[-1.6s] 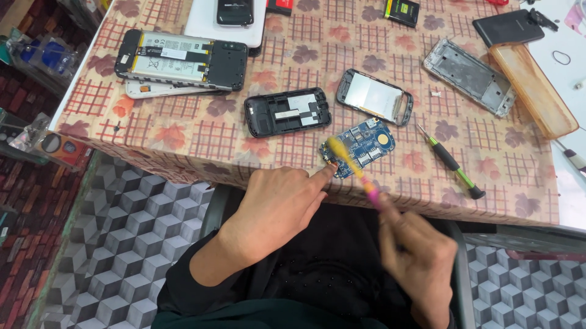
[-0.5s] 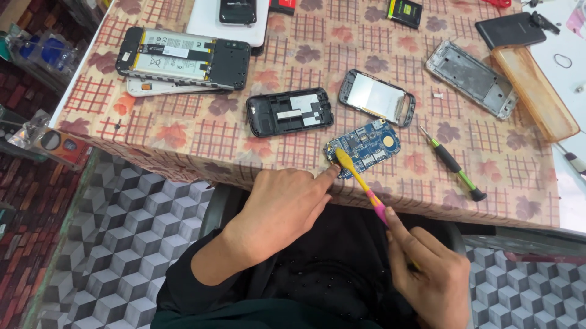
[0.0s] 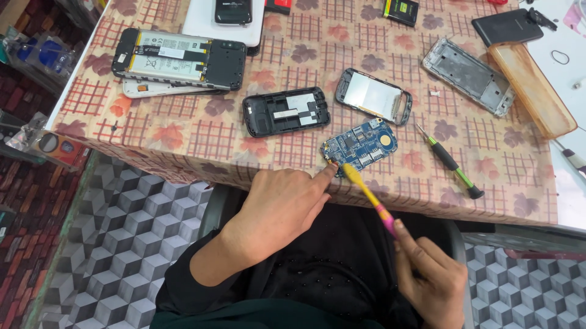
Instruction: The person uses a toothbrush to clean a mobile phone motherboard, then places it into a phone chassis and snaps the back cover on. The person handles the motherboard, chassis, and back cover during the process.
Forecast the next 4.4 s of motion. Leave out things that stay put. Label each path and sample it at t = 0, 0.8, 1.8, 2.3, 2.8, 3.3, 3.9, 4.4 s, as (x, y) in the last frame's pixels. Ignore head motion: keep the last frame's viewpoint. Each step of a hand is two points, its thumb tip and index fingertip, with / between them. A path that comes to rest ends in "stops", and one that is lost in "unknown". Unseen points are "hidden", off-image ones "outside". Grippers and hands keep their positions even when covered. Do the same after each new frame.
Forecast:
yellow and pink toothbrush: (382, 211) (480, 217) (368, 236) (365, 235) (368, 235) (405, 202) (383, 186) (378, 192)
blue phone motherboard: (359, 146) (355, 153) (332, 154) (332, 154) (322, 152) (335, 161) stops
left hand: (326, 198)/(330, 165) (327, 167)/(338, 154) (328, 181)/(318, 182) (328, 176)/(320, 177) (318, 174)/(317, 167) (324, 180)/(329, 170) (313, 173)/(329, 155) (323, 169)/(334, 144)
right hand: (402, 239)/(402, 218) (477, 251)/(487, 236) (390, 255)/(387, 238) (387, 256)/(385, 238) (395, 258)/(394, 240) (423, 229)/(433, 213) (404, 218)/(411, 204) (394, 227)/(397, 217)

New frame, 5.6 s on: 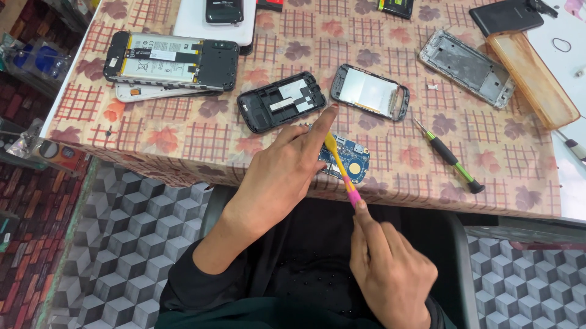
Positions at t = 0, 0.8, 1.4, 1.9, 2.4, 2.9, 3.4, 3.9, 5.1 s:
yellow and pink toothbrush: (350, 186) (352, 177) (347, 193) (372, 222) (389, 210) (397, 215) (407, 209) (425, 218) (423, 213)
blue phone motherboard: (331, 155) (330, 156) (331, 150) (329, 156) (329, 161) (329, 160) (329, 159) (323, 167) (334, 147)
left hand: (319, 165)/(330, 105) (321, 165)/(331, 110) (310, 160)/(331, 112) (294, 176)/(314, 158) (284, 184)/(317, 157) (287, 180)/(316, 156) (289, 178)/(315, 156) (306, 184)/(321, 155) (333, 172)/(339, 141)
right hand: (360, 221)/(361, 207) (362, 212)/(363, 197) (360, 226)/(361, 210) (394, 253)/(396, 243) (404, 240)/(410, 230) (415, 243)/(421, 231) (422, 236)/(429, 223) (445, 251)/(453, 239) (441, 245)/(451, 229)

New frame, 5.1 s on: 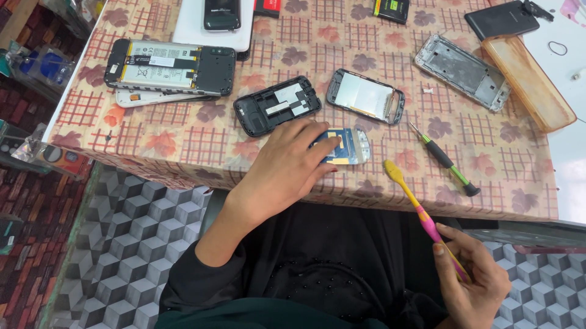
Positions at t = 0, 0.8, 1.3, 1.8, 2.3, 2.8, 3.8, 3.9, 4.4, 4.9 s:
yellow and pink toothbrush: (421, 212) (386, 217) (390, 211) (400, 198) (402, 187) (374, 198) (346, 179) (340, 180) (337, 160) (346, 152)
blue phone motherboard: (331, 147) (326, 156) (326, 157) (324, 157) (323, 156) (316, 157) stops
left hand: (331, 172)/(336, 141) (315, 189)/(327, 174) (326, 186)/(328, 168) (328, 185)/(337, 136) (325, 181)/(335, 130) (291, 163)/(292, 148) (286, 156)/(294, 111) (285, 155)/(295, 108) (288, 156)/(293, 106) (287, 157)/(290, 106)
right hand: (439, 244)/(449, 228) (417, 239)/(420, 217) (421, 233)/(421, 210) (429, 227)/(427, 202) (430, 217)/(430, 196) (415, 217)/(411, 195) (378, 205)/(372, 182) (379, 201)/(371, 177) (363, 192)/(358, 169) (371, 187)/(366, 163)

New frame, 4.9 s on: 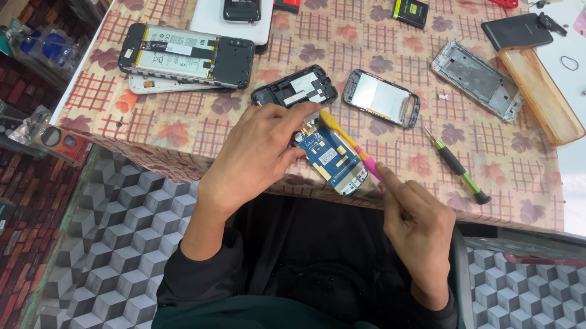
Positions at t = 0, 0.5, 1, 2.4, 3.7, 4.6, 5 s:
yellow and pink toothbrush: (362, 153) (387, 180) (343, 174) (482, 222) (398, 206) (397, 212) (413, 200)
blue phone motherboard: (331, 154) (330, 155) (327, 161) (351, 131) (347, 160) stops
left hand: (302, 154)/(310, 103) (302, 149)/(314, 106) (297, 157)/(314, 91) (333, 140)/(329, 132) (343, 154)/(347, 135) stops
right hand: (385, 190)/(382, 165) (412, 211)/(412, 189) (373, 203)/(367, 178) (489, 258)/(491, 234) (405, 236)/(408, 219) (414, 236)/(418, 218) (420, 231)/(427, 212)

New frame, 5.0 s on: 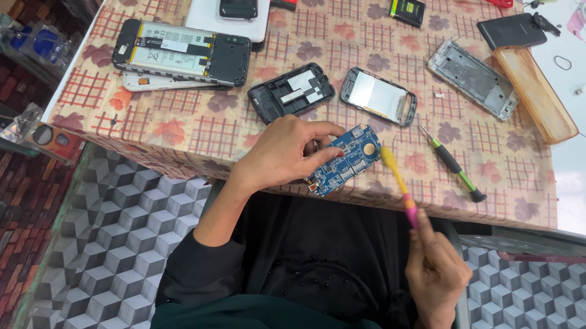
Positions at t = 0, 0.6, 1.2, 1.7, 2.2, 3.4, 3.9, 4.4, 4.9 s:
yellow and pink toothbrush: (408, 199) (399, 186) (397, 177) (388, 170) (380, 187) (365, 196) (355, 203) (365, 216) (369, 209)
left hand: (341, 155)/(346, 135) (341, 155)/(344, 135) (342, 155)/(345, 136) (343, 155)/(345, 137) (339, 176)/(345, 131) (329, 198)/(358, 119) (332, 199)/(359, 120) (333, 200)/(358, 119) (327, 200)/(359, 122)
right hand: (415, 230)/(422, 211) (407, 218)/(412, 198) (405, 210)/(412, 190) (396, 209)/(402, 187) (389, 220)/(395, 198) (383, 228)/(382, 203) (384, 226)/(384, 203) (381, 243)/(381, 221) (392, 240)/(386, 213)

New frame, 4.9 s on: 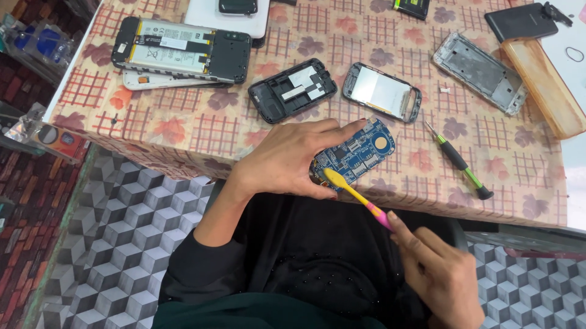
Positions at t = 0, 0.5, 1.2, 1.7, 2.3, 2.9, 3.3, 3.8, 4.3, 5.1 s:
yellow and pink toothbrush: (372, 207) (376, 187) (397, 221) (380, 222) (476, 133) (472, 127) hidden hidden hidden hidden
blue phone motherboard: (353, 154) (353, 154) (354, 153) (353, 151) (357, 151) (367, 140) (354, 126) (314, 77) (313, 76) (330, 103)
phone front chassis with screen: (382, 92) (382, 92) (382, 92) (382, 92) (382, 92) (382, 92) (380, 92) (384, 102) (412, 100) (386, 140)
left hand: (329, 199)/(361, 119) (329, 197)/(361, 118) (332, 211)/(359, 119) (333, 210)/(357, 118) (347, 195)/(352, 129) (339, 162)/(346, 88) (321, 116)/(328, 78) (277, 75)/(270, 46) (266, 70)/(264, 49) (298, 82)/(300, 71)
right hand: (396, 239)/(389, 211) (413, 214)/(398, 187) (417, 237)/(415, 224) (405, 241)/(402, 225) (502, 176)/(504, 156) (370, 162)/(362, 101) (397, 97)/(404, 72) (401, 111)/(401, 72) (443, 69)/(466, 21) (416, 92)/(410, 75)

